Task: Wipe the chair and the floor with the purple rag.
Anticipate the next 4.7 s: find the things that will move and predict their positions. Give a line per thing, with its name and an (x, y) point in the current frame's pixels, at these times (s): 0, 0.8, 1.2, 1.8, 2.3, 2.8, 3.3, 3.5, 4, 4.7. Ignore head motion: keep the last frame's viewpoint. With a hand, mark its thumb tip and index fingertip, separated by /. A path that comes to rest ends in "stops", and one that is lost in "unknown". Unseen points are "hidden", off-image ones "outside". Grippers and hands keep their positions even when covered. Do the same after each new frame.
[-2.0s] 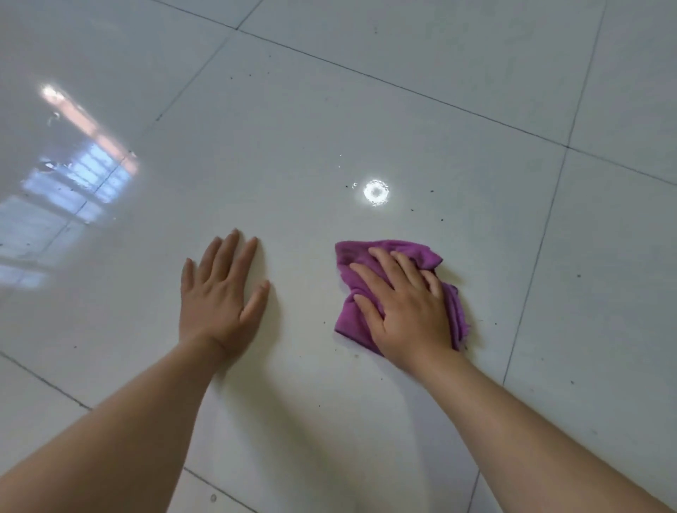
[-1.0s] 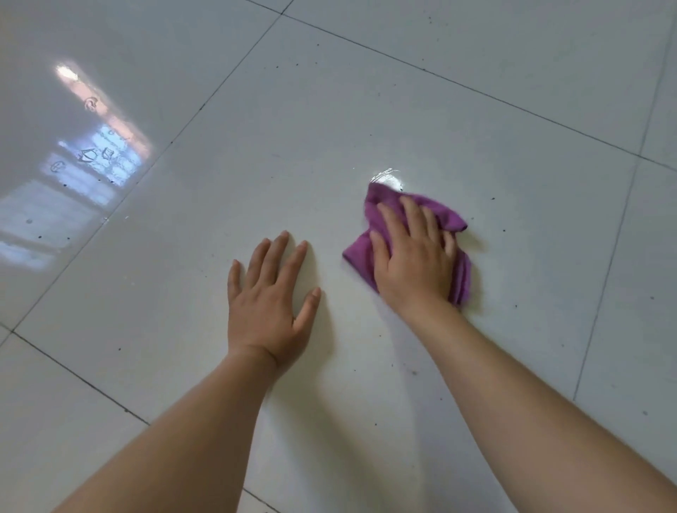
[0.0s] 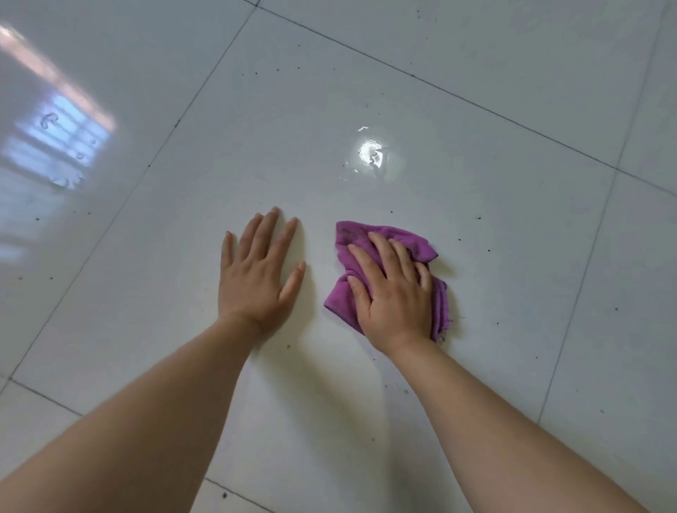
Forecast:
purple rag: (388, 280) (378, 234) (378, 236) (387, 210) (377, 194) (371, 206) (371, 201) (352, 229) (335, 241) (306, 231)
left hand: (299, 261)/(290, 216) (298, 261)/(289, 218) (300, 260)/(290, 218) (288, 206)/(268, 170) (289, 205)/(269, 172) (289, 207)/(269, 173) (239, 260)/(206, 221) (237, 262)/(202, 223) (229, 261)/(203, 224) (230, 261)/(201, 221)
right hand: (355, 271)/(358, 244) (345, 230)/(347, 207) (345, 228)/(344, 205) (357, 196)/(366, 173) (344, 191)/(344, 171) (338, 202)/(338, 180) (335, 193)/(339, 173) (315, 221)/(321, 201) (304, 238)/(304, 217) (271, 227)/(274, 205)

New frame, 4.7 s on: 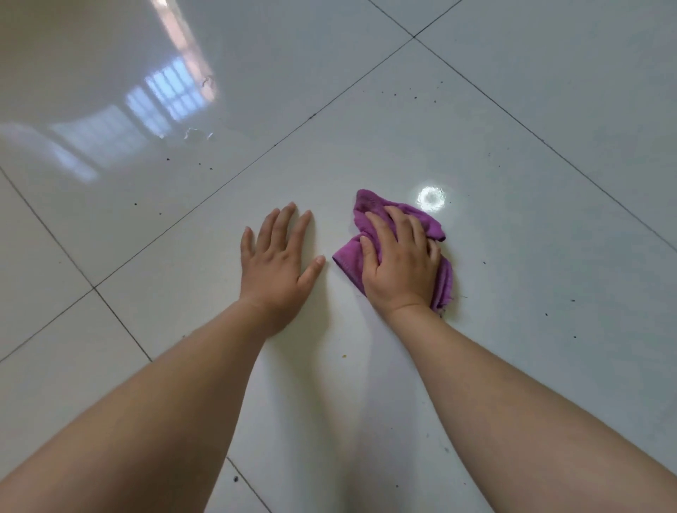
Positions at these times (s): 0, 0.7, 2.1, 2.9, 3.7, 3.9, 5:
purple rag: (396, 252) (381, 353) (324, 292) (295, 237) (236, 204) (209, 219) (311, 204)
left hand: (321, 254)/(305, 209) (239, 291)/(228, 240) (212, 285)/(203, 235) (219, 259)/(212, 216) (137, 216)/(119, 182) (137, 216)/(121, 183) (220, 182)/(214, 147)
right hand: (367, 237)/(373, 217) (349, 328)/(361, 302) (300, 269)/(315, 250) (259, 223)/(274, 203) (200, 187)/(221, 171) (173, 213)/(188, 193) (281, 187)/(294, 170)

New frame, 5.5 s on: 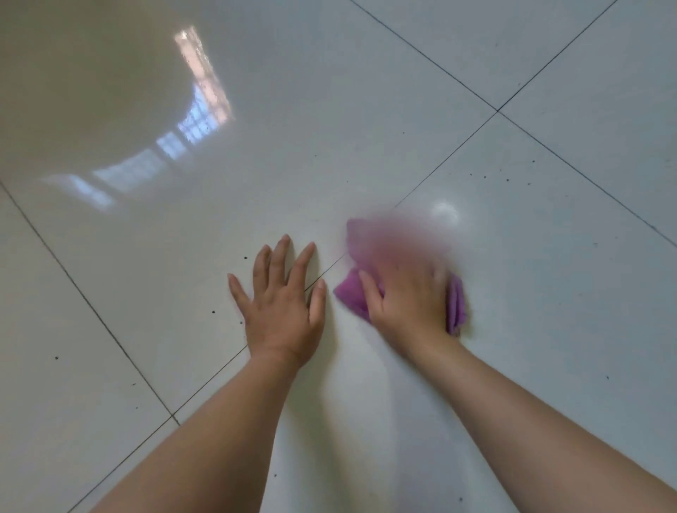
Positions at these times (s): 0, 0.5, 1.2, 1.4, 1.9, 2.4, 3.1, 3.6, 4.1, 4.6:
purple rag: (401, 277) (357, 304) (310, 263) (308, 206) (291, 226) (258, 308) (194, 263) (205, 313) (128, 319) (173, 326)
left hand: (318, 281)/(308, 243) (295, 315)/(289, 263) (218, 282)/(202, 243) (219, 283)/(202, 244) (215, 285)/(201, 240) (113, 326)/(87, 281) (103, 319)/(75, 284) (67, 352)/(52, 305) (5, 397)/(1, 353) (14, 396)/(9, 353)
right hand: (366, 269)/(369, 245) (316, 301)/(318, 274) (273, 264)/(274, 244) (272, 193)/(282, 174) (251, 226)/(256, 202) (214, 316)/(216, 288) (151, 262)/(164, 238) (164, 305)/(174, 279) (82, 331)/(90, 304) (131, 333)/(135, 311)

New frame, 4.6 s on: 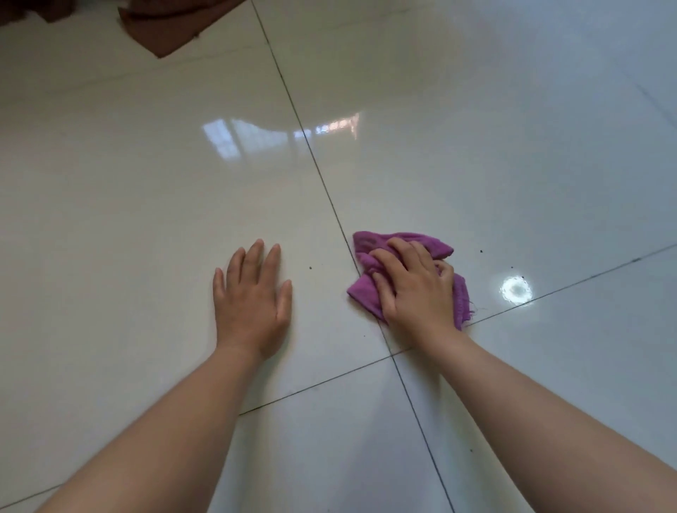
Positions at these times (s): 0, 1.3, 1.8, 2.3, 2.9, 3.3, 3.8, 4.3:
purple rag: (408, 280) (531, 231) (504, 319) (497, 349) (461, 374) (455, 385) hidden hidden
left hand: (286, 282)/(273, 247) (422, 230)/(406, 200) (419, 236)/(408, 200) (353, 343)/(356, 302) (352, 348)/(355, 308) (365, 363)/(365, 316) unknown
right hand: (378, 271)/(376, 255) (501, 215)/(495, 205) (479, 295)/(486, 282) (468, 321)/(477, 304) (413, 368)/(439, 318) (416, 388)/(433, 353) unknown

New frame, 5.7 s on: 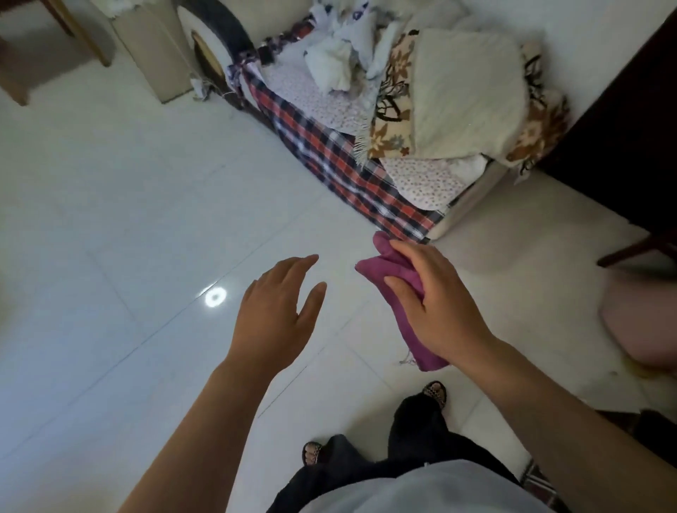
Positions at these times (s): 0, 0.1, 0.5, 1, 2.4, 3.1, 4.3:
purple rag: (404, 299) (476, 284) outside outside outside outside outside
left hand: (322, 284)/(316, 257) (398, 255)/(386, 230) (672, 199)/(651, 178) outside outside outside outside
right hand: (388, 275)/(388, 242) (466, 259)/(462, 230) outside outside outside outside outside

